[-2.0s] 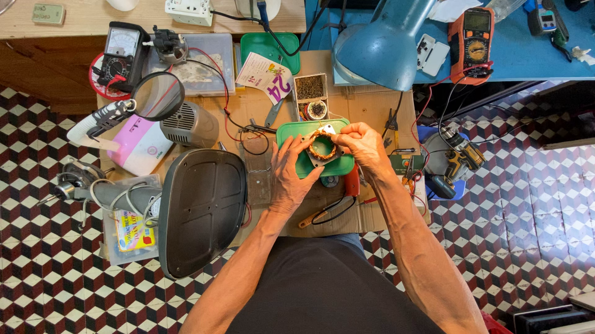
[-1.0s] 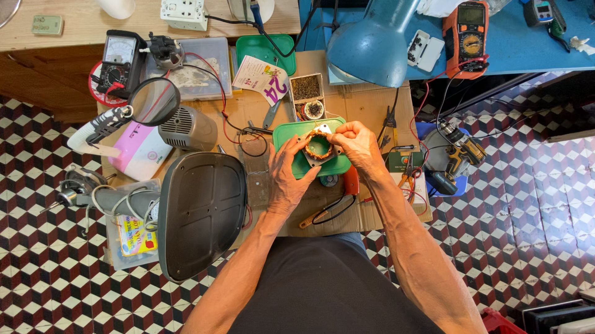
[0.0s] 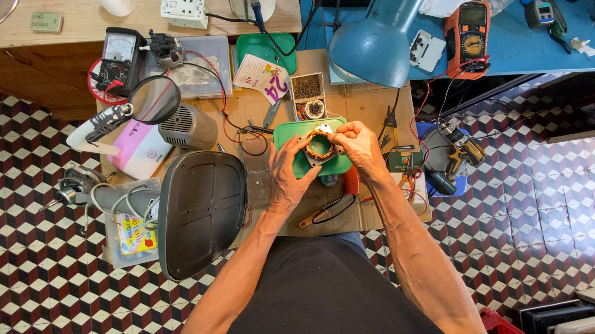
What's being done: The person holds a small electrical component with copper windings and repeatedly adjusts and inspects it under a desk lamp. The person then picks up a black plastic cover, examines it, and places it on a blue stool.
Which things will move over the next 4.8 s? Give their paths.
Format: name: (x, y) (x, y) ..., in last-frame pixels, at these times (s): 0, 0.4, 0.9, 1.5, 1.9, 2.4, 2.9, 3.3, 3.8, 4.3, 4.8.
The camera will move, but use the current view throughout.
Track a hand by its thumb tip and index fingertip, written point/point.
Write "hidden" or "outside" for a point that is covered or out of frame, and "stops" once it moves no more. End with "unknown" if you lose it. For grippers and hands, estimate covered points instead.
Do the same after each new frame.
left hand: (320, 170)/(305, 142) (320, 170)/(305, 142) (320, 170)/(305, 141) (320, 170)/(305, 142) (320, 170)/(305, 143) (319, 170)/(304, 142) (319, 170)/(304, 142) (320, 170)/(305, 142) (320, 170)/(305, 142) (320, 171)/(304, 143) (319, 173)/(294, 134)

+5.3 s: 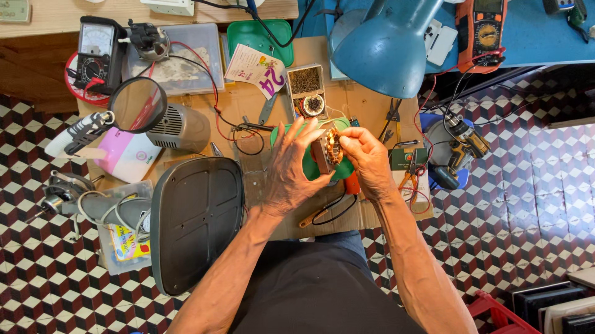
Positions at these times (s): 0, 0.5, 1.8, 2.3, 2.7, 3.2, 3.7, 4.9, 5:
motor stator with copper windings: (327, 149) (333, 149) (340, 131) (337, 123) (334, 120) (332, 119) (337, 122) stops
left hand: (332, 173)/(319, 132) (339, 165)/(329, 130) (328, 118)/(340, 118) (328, 113)/(330, 108) (330, 113)/(324, 106) (325, 113)/(325, 108) (327, 107)/(336, 114) stops
right hand: (345, 140)/(341, 133) (366, 140)/(348, 128) (339, 155)/(338, 118) (364, 130)/(356, 117) (361, 111)/(360, 100) (355, 108)/(354, 100) (354, 105)/(357, 98) (352, 104)/(352, 98) (355, 103)/(353, 96)

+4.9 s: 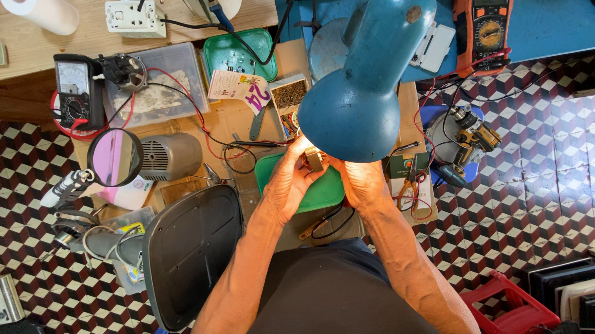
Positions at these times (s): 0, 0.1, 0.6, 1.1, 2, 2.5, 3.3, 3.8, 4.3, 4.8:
right hand: (332, 138)/(334, 126) (334, 139)/(334, 125) (337, 138)/(336, 131) (336, 140)/(336, 131) (345, 139)/(341, 128) (348, 139)/(343, 127) (333, 144)/(340, 125) stops

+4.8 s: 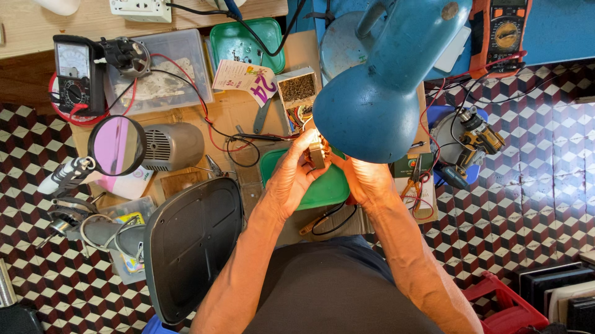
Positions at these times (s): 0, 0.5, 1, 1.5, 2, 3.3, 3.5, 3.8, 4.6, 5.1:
motor stator with copper windings: (319, 154) (311, 167) (322, 179) (310, 181) (303, 191) (298, 199) stops
left hand: (305, 136)/(317, 135) (288, 158)/(316, 155) (258, 201)/(288, 194) (253, 225)/(272, 214) (267, 233)/(273, 221) (235, 333)/(244, 314) outside/(221, 322) (143, 329)/(147, 313) (157, 240)/(155, 231) (152, 245)/(153, 234)
right hand: (341, 138)/(344, 122) (305, 201)/(329, 137) (306, 197)/(340, 150) (292, 193)/(326, 155) (297, 214)/(331, 178) (295, 281)/(288, 248) (288, 282)/(282, 248) (243, 296)/(242, 260) (226, 286)/(231, 252) (223, 284)/(229, 253)

